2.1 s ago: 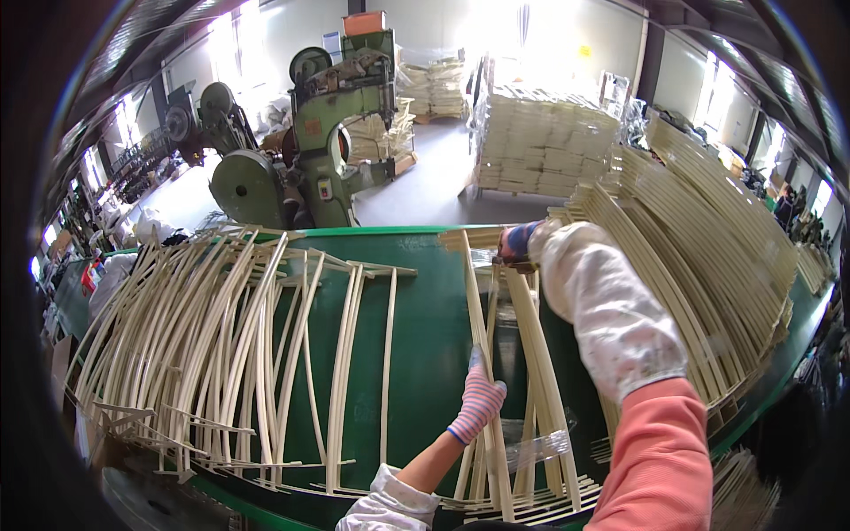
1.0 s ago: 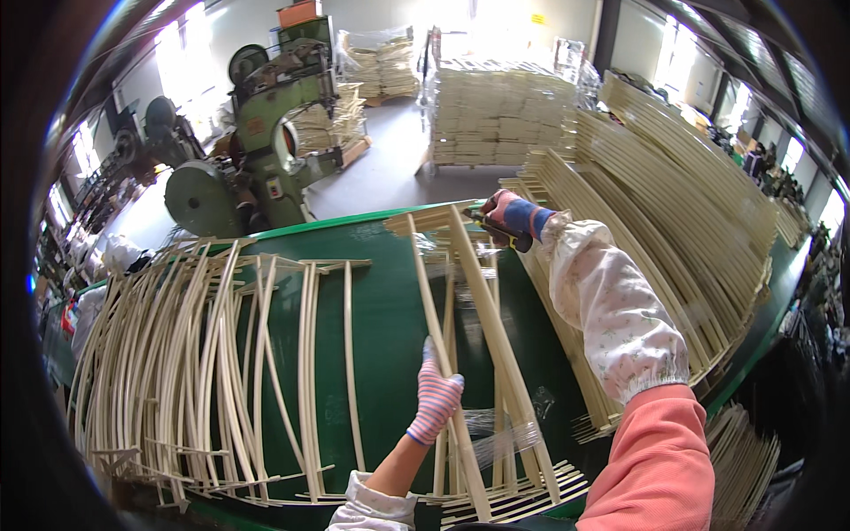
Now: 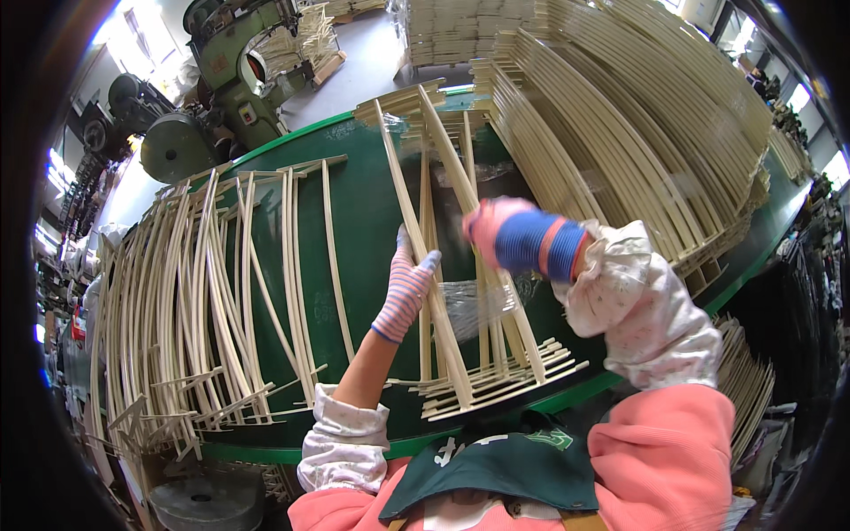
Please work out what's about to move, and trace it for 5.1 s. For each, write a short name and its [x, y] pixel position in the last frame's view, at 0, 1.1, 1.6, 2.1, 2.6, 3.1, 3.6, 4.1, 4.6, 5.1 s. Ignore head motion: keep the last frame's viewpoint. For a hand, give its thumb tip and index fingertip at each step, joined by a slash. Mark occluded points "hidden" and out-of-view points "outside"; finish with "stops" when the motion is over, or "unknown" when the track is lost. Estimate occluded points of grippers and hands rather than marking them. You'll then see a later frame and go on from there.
yellow and black scissors: hidden [457, 297] [524, 332] [570, 356] [578, 346] stops
cream metal two-bar frame: [452, 246] [449, 251] [449, 254] [454, 257] [460, 262] [486, 239] [515, 259] [512, 268] [502, 242] [504, 255]
left hand: [438, 256]/[409, 222] [431, 258]/[407, 221] [434, 256]/[414, 224] [426, 262]/[409, 223] [431, 278]/[409, 245] [447, 369]/[445, 342] [458, 370]/[454, 350] [477, 378]/[484, 363] [465, 258]/[463, 250] [444, 237]/[422, 238]
right hand: [498, 257]/[482, 248] [481, 333]/[476, 325] [489, 335]/[481, 325] [577, 367]/[571, 352] [499, 391]/[492, 377] [544, 366]/[547, 364] [556, 380]/[567, 378] [559, 378]/[568, 372] [540, 380]/[533, 370] [555, 393]/[541, 384]

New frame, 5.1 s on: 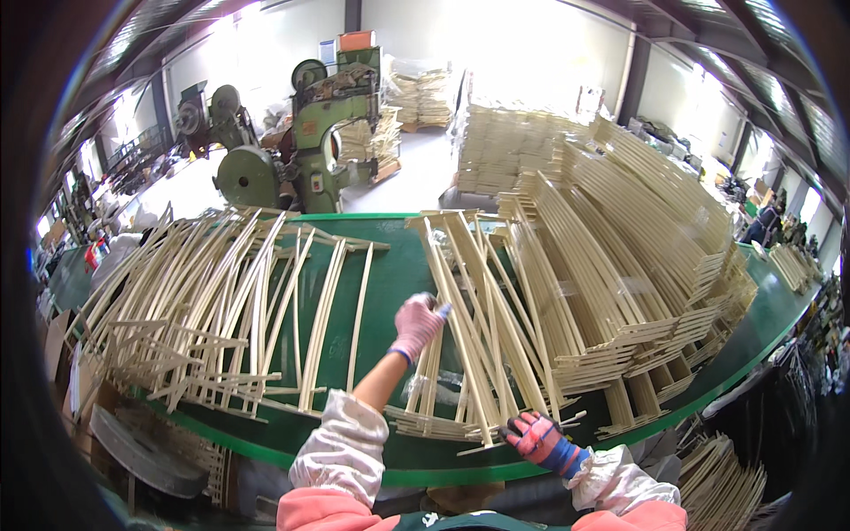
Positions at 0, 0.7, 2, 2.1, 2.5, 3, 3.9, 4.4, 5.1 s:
cream metal two-bar frame: [489, 325] [484, 311] [470, 475] [434, 501] outside outside outside outside hidden
cream metal two-bar frame: [499, 329] [496, 309] [476, 451] [438, 476] outside outside outside outside hidden
left hand: [449, 307]/[434, 307] [381, 300]/[375, 297] [460, 463]/[431, 449] [406, 485]/[389, 465] outside/[340, 530] outside outside outside unknown
right hand: [514, 443]/[503, 434] [531, 428]/[520, 406] [699, 382]/[694, 343] [656, 398]/[649, 350] outside outside outside outside outside

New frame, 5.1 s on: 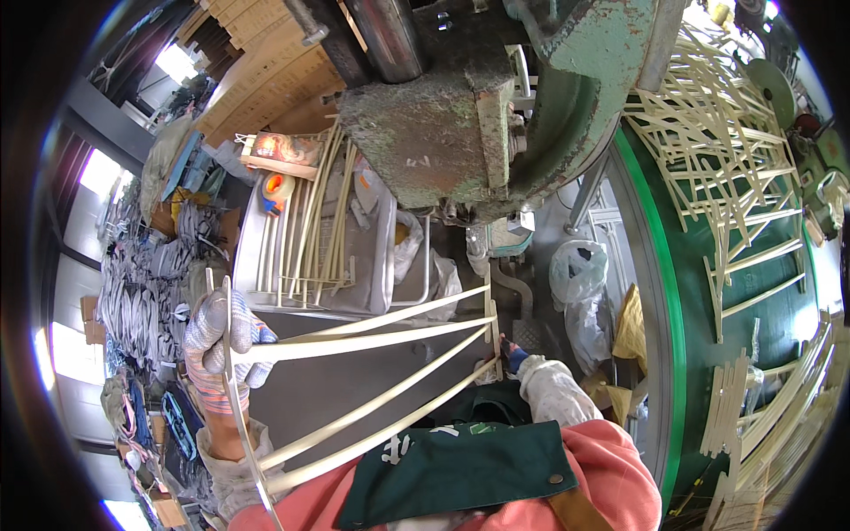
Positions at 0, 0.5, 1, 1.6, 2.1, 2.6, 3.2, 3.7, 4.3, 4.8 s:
cream metal two-bar frame: [379, 372] [361, 362] [412, 350] [462, 315] [471, 313] [467, 333] [469, 349] [461, 324] [446, 310] [448, 304]
cream metal two-bar frame: [392, 378] [575, 335] [572, 327] [505, 325] [501, 302] [487, 303] [500, 306] [503, 309] [524, 299] [518, 300]
left hand: [207, 293]/[224, 338] [358, 301]/[370, 308] [427, 287]/[442, 291] [481, 250]/[485, 254] [482, 246]/[484, 252] [491, 276]/[490, 276] [459, 305]/[465, 295] [471, 265]/[473, 263] [477, 247]/[477, 243] [462, 300]/[461, 301]
right hand: [498, 342]/[494, 344] [776, 312]/[778, 302] [666, 288]/[669, 273] [505, 304]/[481, 299] [506, 235]/[507, 235] [498, 233]/[500, 229] [496, 238]/[490, 242] [487, 251]/[486, 221] [502, 273]/[495, 235] [489, 276]/[488, 233]

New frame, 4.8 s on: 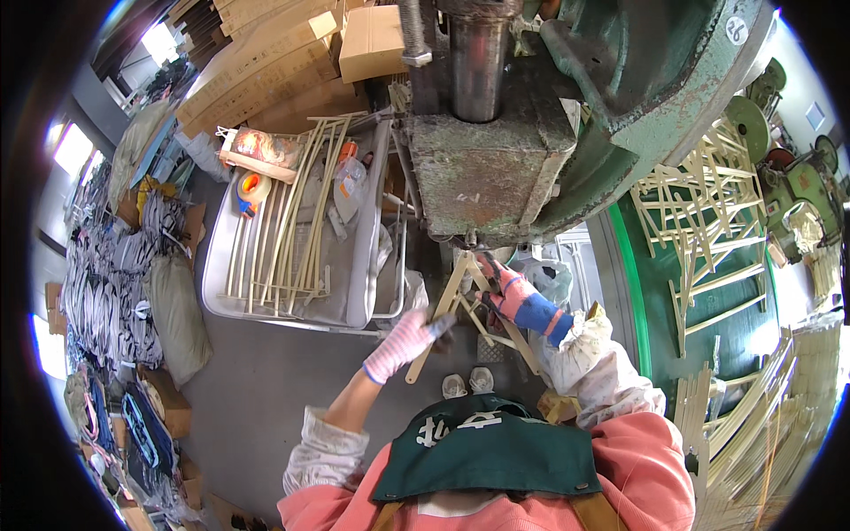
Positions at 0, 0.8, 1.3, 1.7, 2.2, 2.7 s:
cream metal two-bar frame: [438, 321] [420, 319] [422, 304] [395, 313] [377, 378] [375, 393]
cream metal two-bar frame: [505, 319] [500, 313] [498, 303] [483, 347] [385, 355] [471, 390]
left hand: [453, 318]/[449, 318] [420, 307]/[423, 324] [418, 307]/[420, 325] [416, 315]/[391, 310] [192, 340]/[201, 343] [334, 384]/[328, 365]
right hand: [477, 295]/[478, 254] [513, 305]/[508, 314] [515, 300]/[513, 314] [501, 339]/[487, 335] [569, 341]/[556, 342] [499, 392]/[499, 390]

